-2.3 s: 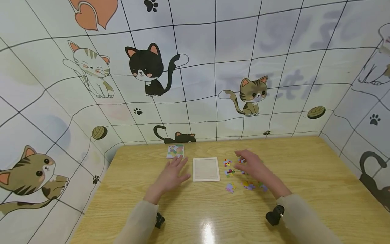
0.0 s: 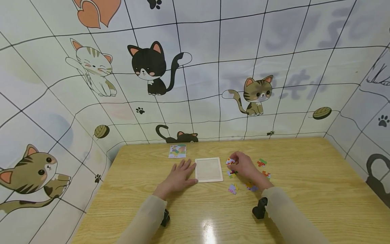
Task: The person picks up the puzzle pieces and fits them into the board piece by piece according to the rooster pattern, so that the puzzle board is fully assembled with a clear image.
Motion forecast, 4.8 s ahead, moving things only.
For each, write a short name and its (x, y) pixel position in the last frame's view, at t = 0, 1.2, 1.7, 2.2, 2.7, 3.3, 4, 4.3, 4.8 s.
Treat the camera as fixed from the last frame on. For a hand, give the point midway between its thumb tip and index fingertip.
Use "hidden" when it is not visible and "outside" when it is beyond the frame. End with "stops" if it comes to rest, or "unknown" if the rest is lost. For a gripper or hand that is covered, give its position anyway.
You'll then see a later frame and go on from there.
puzzle piece with red and yellow rooster head: (230, 162) (219, 163) (206, 163) (202, 164) stops
right hand: (232, 163) (223, 160) (208, 161) (205, 162) (203, 162) (205, 165) (203, 166) (204, 165) (230, 157)

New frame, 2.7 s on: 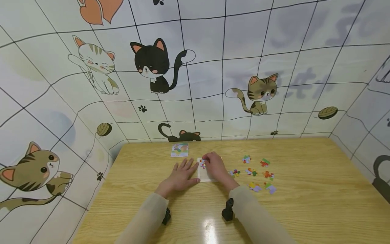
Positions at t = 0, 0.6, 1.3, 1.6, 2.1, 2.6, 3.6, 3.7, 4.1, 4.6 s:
right hand: (206, 161) (207, 164) (206, 165) (207, 164) (233, 156) (252, 157) (247, 159) stops

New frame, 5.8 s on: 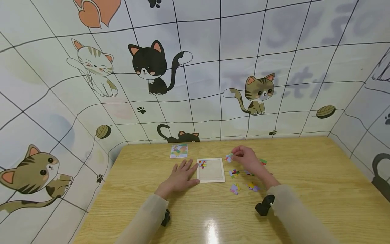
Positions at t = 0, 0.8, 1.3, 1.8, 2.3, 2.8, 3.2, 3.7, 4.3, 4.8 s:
light blue and teal puzzle piece: (230, 157) (213, 160) (210, 161) stops
right hand: (234, 155) (218, 160) (214, 160) (213, 161) (213, 162) (212, 161) stops

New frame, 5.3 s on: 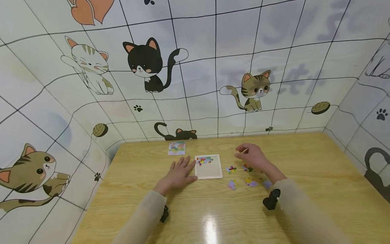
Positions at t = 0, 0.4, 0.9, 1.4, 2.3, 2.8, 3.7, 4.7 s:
green and red-orange puzzle piece: (258, 159) (258, 159) (259, 158) (259, 158) (260, 159) (253, 158) (224, 158) (214, 159)
right hand: (238, 153) (260, 154) (260, 157) (260, 158) (261, 158) (254, 155) (225, 155) (216, 156)

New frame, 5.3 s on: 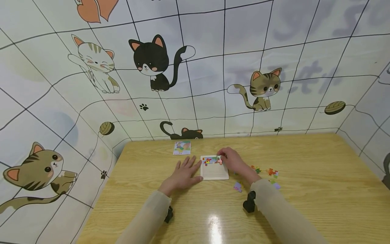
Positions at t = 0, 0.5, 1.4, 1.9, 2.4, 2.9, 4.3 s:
right hand: (222, 156) (221, 158) (221, 161) (221, 162) (223, 157) (234, 162) (241, 169)

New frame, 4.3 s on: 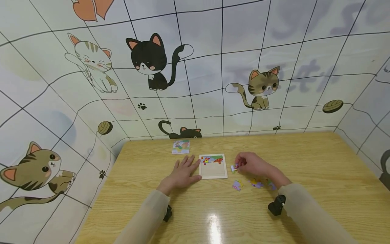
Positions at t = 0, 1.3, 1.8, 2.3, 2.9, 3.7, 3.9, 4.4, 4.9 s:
dark red, green and lilac puzzle piece: (235, 167) (207, 165) stops
right hand: (239, 168) (210, 165) (209, 165) stops

